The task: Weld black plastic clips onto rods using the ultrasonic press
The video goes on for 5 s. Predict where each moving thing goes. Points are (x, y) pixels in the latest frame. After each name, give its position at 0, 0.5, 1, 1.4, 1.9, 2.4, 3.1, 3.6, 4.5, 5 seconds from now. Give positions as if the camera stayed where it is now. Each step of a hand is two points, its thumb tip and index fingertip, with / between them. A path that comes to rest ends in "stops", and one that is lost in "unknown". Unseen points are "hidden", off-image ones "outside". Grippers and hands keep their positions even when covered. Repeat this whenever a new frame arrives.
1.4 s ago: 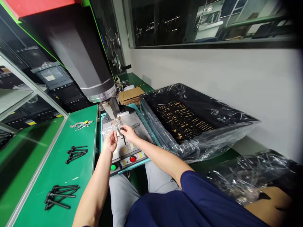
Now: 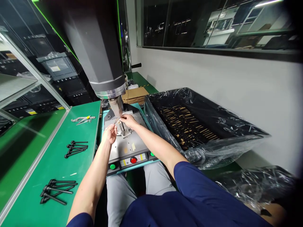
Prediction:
clear plastic film sheet: (114, 124) (114, 124) (114, 125) (118, 127) (118, 127) (118, 127) (118, 127) (118, 127) (118, 127) (116, 130)
left hand: (114, 125)/(112, 125) (116, 126)/(114, 126) (116, 127)/(113, 127) (109, 137)/(107, 138) (111, 162)/(103, 159) (112, 165)/(106, 160) unknown
right hand: (119, 119)/(118, 118) (120, 122)/(122, 117) (126, 118)/(125, 121) (134, 138)/(133, 138) (152, 152)/(153, 148) (154, 154)/(158, 144) (154, 157)/(160, 143) (154, 155)/(158, 143) (134, 136)/(136, 125) (138, 134)/(137, 124)

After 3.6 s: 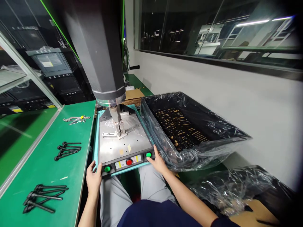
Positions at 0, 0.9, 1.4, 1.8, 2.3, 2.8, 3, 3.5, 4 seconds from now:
black plastic rod with round head: (119, 127) (119, 127) (119, 127) (119, 127) (119, 127) (119, 127) (119, 127) (121, 137) (98, 174)
clear plastic film sheet: (115, 128) (115, 128) (113, 131) (118, 151) (120, 171) (116, 159) (116, 157) (115, 165) (116, 186)
left hand: (101, 163)/(96, 160) (110, 134)/(106, 129) (93, 132)/(93, 131) (99, 161)/(98, 161) (102, 180)/(101, 179) (109, 192)/(108, 192) (107, 199)/(106, 200) (107, 193)/(107, 188) (107, 188)/(109, 189)
right hand: (150, 157)/(154, 145) (131, 138)/(133, 126) (135, 136)/(134, 125) (139, 163)/(136, 155) (142, 175)/(139, 166) (124, 127)/(122, 125) (117, 121)/(117, 122) (116, 139)/(119, 134) (87, 169)/(94, 163)

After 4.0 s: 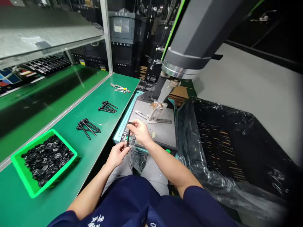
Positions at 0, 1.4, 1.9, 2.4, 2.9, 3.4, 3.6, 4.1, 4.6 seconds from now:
clear plastic film sheet: (136, 151) (129, 153) (140, 152) (159, 137) (158, 110) (154, 99) (153, 101) (152, 114) (150, 114)
left hand: (130, 148)/(130, 149) (121, 150)/(121, 150) (137, 150)/(137, 130) (145, 127)/(138, 124) (139, 109)/(135, 105) (146, 93)/(139, 94) (142, 93)/(137, 92) (134, 110)/(130, 109) (129, 112)/(128, 109)
right hand: (126, 125)/(130, 125) (132, 138)/(129, 132) (151, 144)/(149, 145) (180, 135)/(181, 133) (181, 105)/(184, 106) (178, 94)/(181, 93) (182, 95)/(185, 91) (174, 124)/(179, 123) (176, 136)/(173, 136)

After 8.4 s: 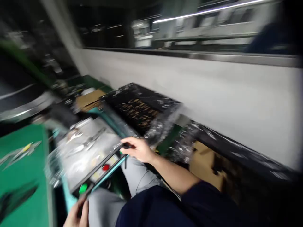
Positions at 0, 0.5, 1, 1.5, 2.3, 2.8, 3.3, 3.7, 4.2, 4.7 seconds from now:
clear plastic film sheet: (78, 151) (78, 151) (78, 151) (78, 151) (78, 151) (78, 151) (77, 152) (70, 158) (94, 193) (96, 189)
black plastic rod with round head: (126, 154) (118, 200) (116, 203) (91, 208) (100, 189) (115, 176) (118, 186) (98, 142) (70, 127) (68, 129)
small round black plastic clip: hidden hidden hidden (78, 218) (82, 192) (101, 171) (105, 182) (96, 130) (69, 120) (68, 122)
right hand: (120, 151)/(119, 142) (106, 199)/(108, 186) (103, 204)/(105, 192) (85, 219)/(88, 206) (84, 197)/(87, 191) (101, 174)/(102, 170) (105, 184)/(105, 181) (96, 134)/(98, 130) (69, 122)/(75, 117) (68, 127)/(71, 122)

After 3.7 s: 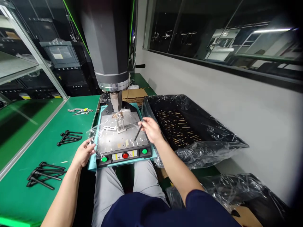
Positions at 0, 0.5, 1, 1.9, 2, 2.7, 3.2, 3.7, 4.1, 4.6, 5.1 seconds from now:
clear plastic film sheet: (113, 130) (118, 166) (119, 164) (124, 161) (123, 160) (123, 161) (124, 161) (123, 155) (124, 155) (118, 141) (118, 124)
black plastic rod with round head: (139, 131) (122, 107) (121, 109) (121, 118) (121, 117) (119, 119) stops
small round black plastic clip: (143, 120) (124, 103) (123, 104) (120, 112) (121, 111) (119, 113) stops
left hand: (97, 145)/(94, 139) (91, 167)/(86, 157) (93, 166)/(88, 160) (99, 168)/(94, 162) (99, 169)/(95, 162) (99, 169)/(94, 162) (100, 169)/(95, 162) (99, 168)/(94, 163) (99, 147)/(93, 144) (100, 138)/(99, 139) (100, 115)/(99, 115)
right hand: (141, 123)/(142, 120) (124, 104)/(128, 102) (122, 107)/(125, 105) (119, 114)/(120, 111) (119, 114)/(120, 111) (117, 116)/(117, 112) (117, 116)/(119, 114) (126, 122)/(127, 119) (135, 140)/(135, 139) (135, 132)/(134, 130) (134, 111)/(135, 112)

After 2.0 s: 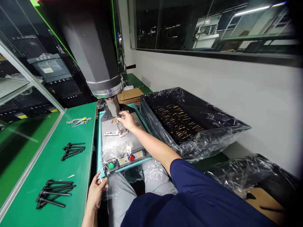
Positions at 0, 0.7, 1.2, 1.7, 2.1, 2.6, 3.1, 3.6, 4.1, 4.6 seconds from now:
clear plastic film sheet: (130, 164) (130, 165) (131, 164) (129, 158) (130, 158) (122, 145) (119, 129) (121, 128) (122, 131) (122, 131)
left hand: (107, 177)/(102, 171) (107, 177)/(101, 171) (108, 177)/(102, 171) (107, 176)/(101, 172) (104, 155)/(98, 153) (103, 146)/(102, 147) (100, 122)/(98, 123) (104, 119)/(102, 120) (94, 142)/(90, 140) (110, 167)/(103, 167)
right hand: (118, 119)/(119, 115) (117, 120)/(116, 117) (116, 120)/(118, 118) (126, 125)/(127, 121) (138, 142)/(138, 140) (137, 133)/(136, 132) (133, 112)/(134, 113) (131, 115)/(132, 112) (144, 134)/(142, 132) (155, 155)/(157, 150)

